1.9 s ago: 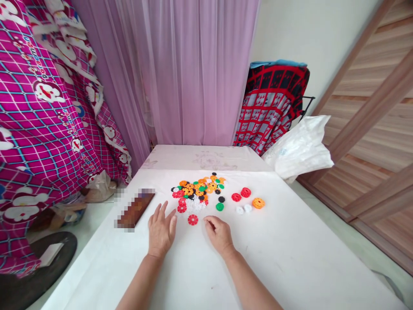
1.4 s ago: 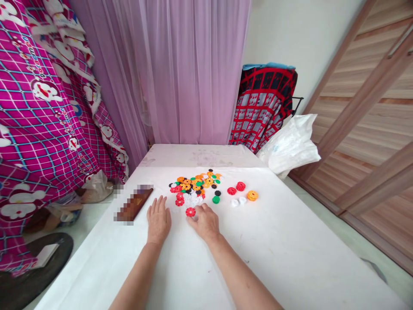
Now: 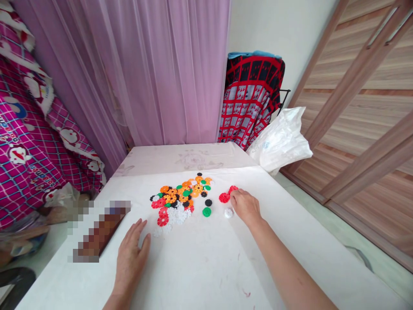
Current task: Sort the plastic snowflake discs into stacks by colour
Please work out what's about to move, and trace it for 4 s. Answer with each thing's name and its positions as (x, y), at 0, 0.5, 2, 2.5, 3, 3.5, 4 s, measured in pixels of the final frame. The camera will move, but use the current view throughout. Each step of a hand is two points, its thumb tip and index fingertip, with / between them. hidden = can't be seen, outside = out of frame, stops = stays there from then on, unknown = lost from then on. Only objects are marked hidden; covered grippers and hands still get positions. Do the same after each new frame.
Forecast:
left hand: (146, 236)/(145, 224) (146, 237)/(146, 225) (147, 236)/(147, 224) (148, 235)/(148, 223) (149, 235)/(153, 225) (153, 237)/(160, 227) (157, 239)/(160, 230)
right hand: (233, 198)/(231, 199) (236, 201)/(232, 202) (236, 197)/(228, 193) (235, 197)/(228, 192) (179, 217)/(173, 208) (177, 232)/(173, 225) (191, 231)/(188, 229)

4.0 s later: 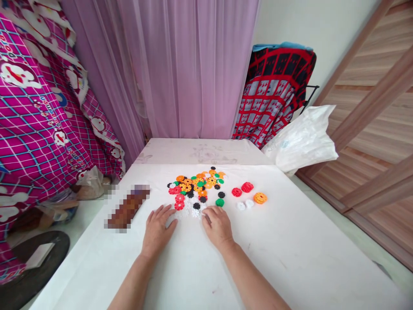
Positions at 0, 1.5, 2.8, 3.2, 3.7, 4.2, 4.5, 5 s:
white snowflake disc: (203, 214) (242, 205) (240, 205) (240, 206) (241, 205) (241, 205) (241, 205) hidden
white snowflake disc: (196, 213) (196, 213) (196, 213) (196, 213) (196, 213) (202, 219) (206, 222) (243, 203)
right hand: (204, 216)/(201, 214) (245, 208)/(245, 208) (246, 208)/(235, 203) (245, 209)/(238, 208) (221, 211)/(217, 213) (204, 224)/(200, 224) (205, 227)/(205, 221) (242, 205)/(244, 203)

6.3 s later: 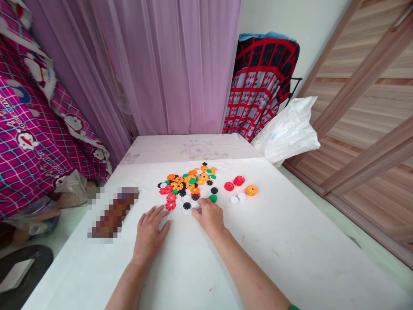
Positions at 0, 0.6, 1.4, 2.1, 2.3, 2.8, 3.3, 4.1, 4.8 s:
white snowflake disc: (197, 208) (235, 199) (234, 199) (234, 199) hidden hidden hidden hidden hidden
white snowflake disc: hidden (195, 204) (195, 204) (199, 208) (226, 203) (235, 198) stops
black snowflake disc: (187, 205) (187, 205) (187, 205) (187, 205) (187, 205) (187, 205) (187, 205) (191, 204) (196, 204)
right hand: (195, 208)/(199, 205) (236, 203)/(236, 200) (221, 212)/(218, 213) (200, 211)/(201, 208) (224, 206)/(224, 202) (236, 200)/(237, 198) (223, 221)/(219, 223) (191, 206)/(192, 203) (194, 217)/(192, 212)

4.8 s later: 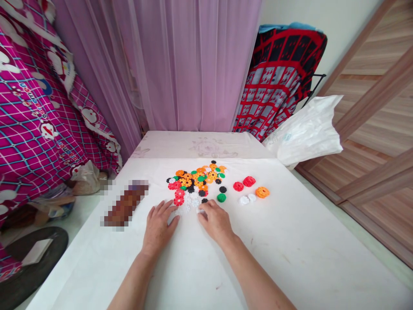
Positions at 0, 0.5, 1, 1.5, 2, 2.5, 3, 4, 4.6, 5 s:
white snowflake disc: (199, 209) (206, 210) (251, 196) stops
pile of mixed-colour discs: (193, 181) (193, 181) (193, 181) (193, 181) (193, 181) (193, 181) (193, 181) (196, 181) (192, 191) (190, 193)
left hand: (175, 216)/(178, 208) (175, 215)/(177, 207) (174, 215)/(176, 207) (174, 215)/(175, 206) (176, 214)/(176, 203) (177, 212)/(174, 200) (180, 210)/(174, 194) (178, 189)/(173, 179) (179, 187)/(176, 176) (181, 192)/(180, 185)
right hand: (201, 214)/(199, 209) (207, 213)/(208, 208) (253, 196)/(254, 195) (261, 202)/(257, 201) (226, 229)/(220, 231) (222, 216)/(217, 218) (221, 215)/(216, 217) (224, 177)/(222, 172) (188, 179)/(186, 175) (198, 177)/(195, 174)

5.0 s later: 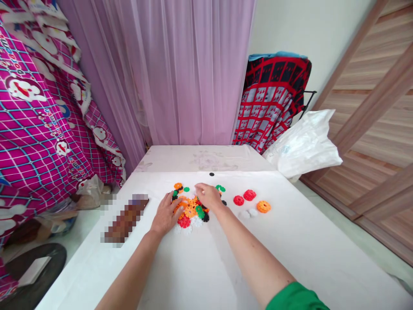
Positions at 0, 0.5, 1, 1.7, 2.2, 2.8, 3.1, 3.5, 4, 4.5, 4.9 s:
orange snowflake disc: hidden hidden (195, 223) (201, 227) (212, 232) (213, 233) (214, 233) (264, 207) stops
left hand: (181, 207)/(181, 199) (186, 227)/(183, 213) (187, 221)/(185, 212) (176, 200)/(168, 192) (194, 184)/(191, 182) (192, 209)/(187, 199) (180, 203)/(180, 196) stops
right hand: (198, 191)/(195, 188) (202, 191)/(196, 188) (198, 226)/(194, 225) (201, 232)/(202, 229) (211, 236)/(209, 227) (214, 237)/(213, 225) (215, 238)/(213, 230) (258, 215)/(266, 208) (264, 206)/(268, 197) (253, 228)/(248, 229) (248, 225)/(244, 227)

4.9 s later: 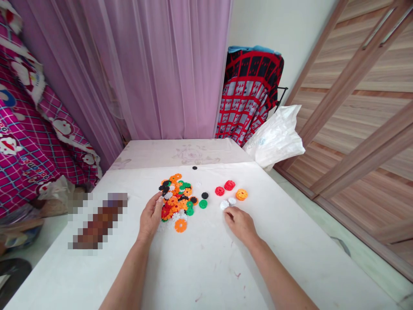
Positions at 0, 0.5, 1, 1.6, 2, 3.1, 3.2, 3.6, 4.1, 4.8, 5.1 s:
stack of black discs: (205, 195) (205, 195) (205, 195) (207, 189) (208, 185) hidden hidden hidden (206, 186) stops
stack of green discs: (203, 204) (203, 204) (203, 204) (203, 204) (203, 204) (209, 196) stops
black snowflake disc: (194, 200) (194, 200) (194, 200) (194, 200) (194, 200) (194, 200) (194, 200) (193, 200) (211, 177) (208, 184) (206, 186)
right hand: (228, 214)/(224, 216) (214, 219)/(208, 217) (212, 195)/(202, 191) (209, 194)/(205, 191) (211, 188)/(206, 184) (210, 199)/(205, 192) (205, 199)/(201, 194) (195, 203)/(194, 201) (211, 182)/(209, 179) (210, 187)/(208, 184) (203, 190)/(200, 188)

